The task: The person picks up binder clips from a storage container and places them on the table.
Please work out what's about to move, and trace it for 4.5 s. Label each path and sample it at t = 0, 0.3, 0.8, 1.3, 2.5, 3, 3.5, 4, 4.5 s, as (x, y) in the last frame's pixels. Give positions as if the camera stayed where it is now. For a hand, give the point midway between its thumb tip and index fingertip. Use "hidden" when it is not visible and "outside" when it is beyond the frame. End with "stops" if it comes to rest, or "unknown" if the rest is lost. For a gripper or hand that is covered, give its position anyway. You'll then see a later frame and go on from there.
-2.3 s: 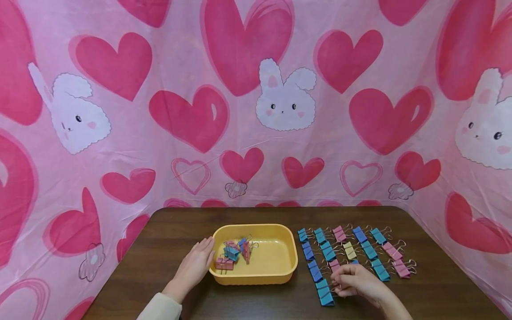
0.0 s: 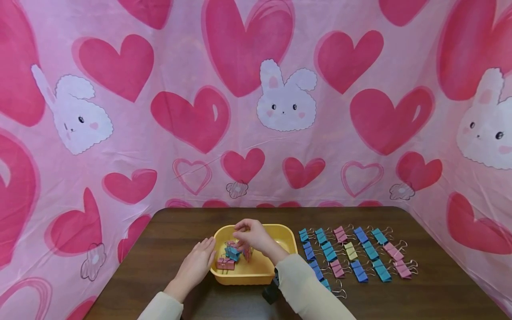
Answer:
teal binder clip: (233, 254) (233, 254) (233, 255) (233, 254) (239, 242) (256, 239) (286, 240) (319, 248) (340, 261)
right hand: (232, 235) (226, 240) (224, 244) (227, 247) (246, 233) (266, 231) (298, 234) (335, 243) (357, 258)

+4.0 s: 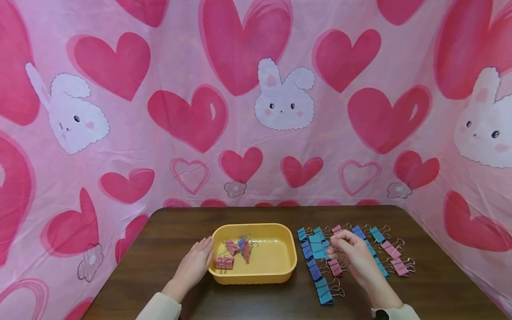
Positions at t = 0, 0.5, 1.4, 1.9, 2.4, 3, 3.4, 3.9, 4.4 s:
teal binder clip: (318, 247) (338, 260) (349, 289) stops
right hand: (333, 242) (355, 256) (362, 282) (362, 283) (370, 267) (337, 234) (311, 217) (280, 213) (258, 220)

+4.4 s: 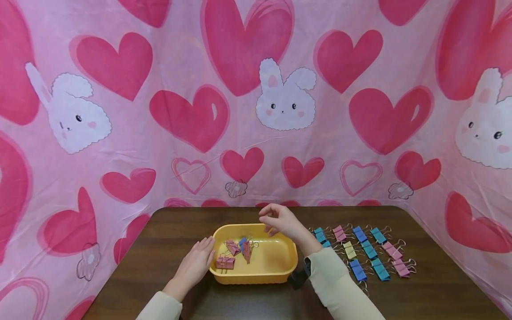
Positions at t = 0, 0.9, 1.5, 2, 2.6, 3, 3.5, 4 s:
pink binder clip: (246, 252) (246, 252) (247, 254) (246, 256) (250, 261) (256, 263) (261, 262) (269, 254)
right hand: (259, 220) (245, 240) (241, 246) (242, 253) (244, 255) (249, 257) (254, 256) (264, 244)

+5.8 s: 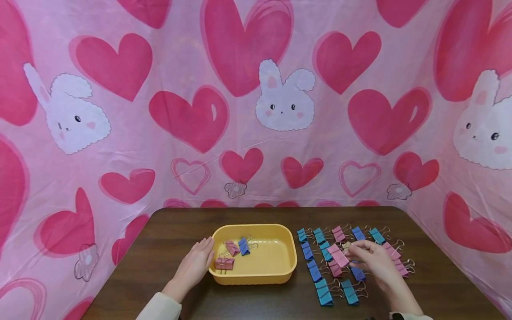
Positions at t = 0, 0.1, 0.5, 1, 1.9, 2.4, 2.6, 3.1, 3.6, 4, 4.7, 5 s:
pink binder clip: (338, 255) (346, 258) (365, 273) (373, 288) stops
right hand: (350, 249) (357, 253) (379, 270) (385, 285) (390, 286) (392, 259) (382, 241) (336, 207) (291, 207) (265, 215) (250, 230) (246, 237)

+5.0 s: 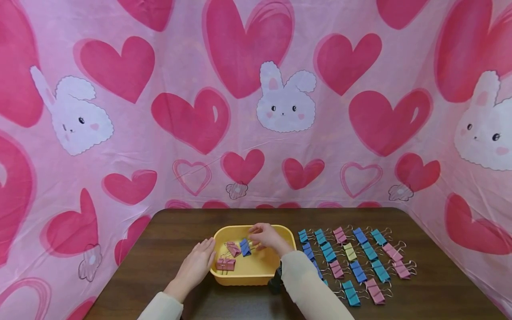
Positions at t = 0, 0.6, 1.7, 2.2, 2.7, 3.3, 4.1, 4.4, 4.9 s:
blue binder clip: (246, 248) (245, 249) (256, 241) (271, 232) (294, 228) (321, 234) (366, 248) (386, 262) (399, 284)
right hand: (248, 238) (248, 243) (262, 233) (281, 226) (306, 224) (337, 229) (385, 245) (406, 258) (418, 277)

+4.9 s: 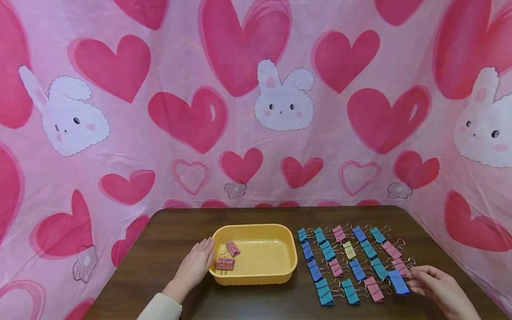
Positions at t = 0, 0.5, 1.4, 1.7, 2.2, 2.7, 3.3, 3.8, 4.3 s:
right hand: (417, 275) (414, 282) (414, 261) (392, 239) (351, 211) (304, 206) (260, 215) (238, 229) (227, 249)

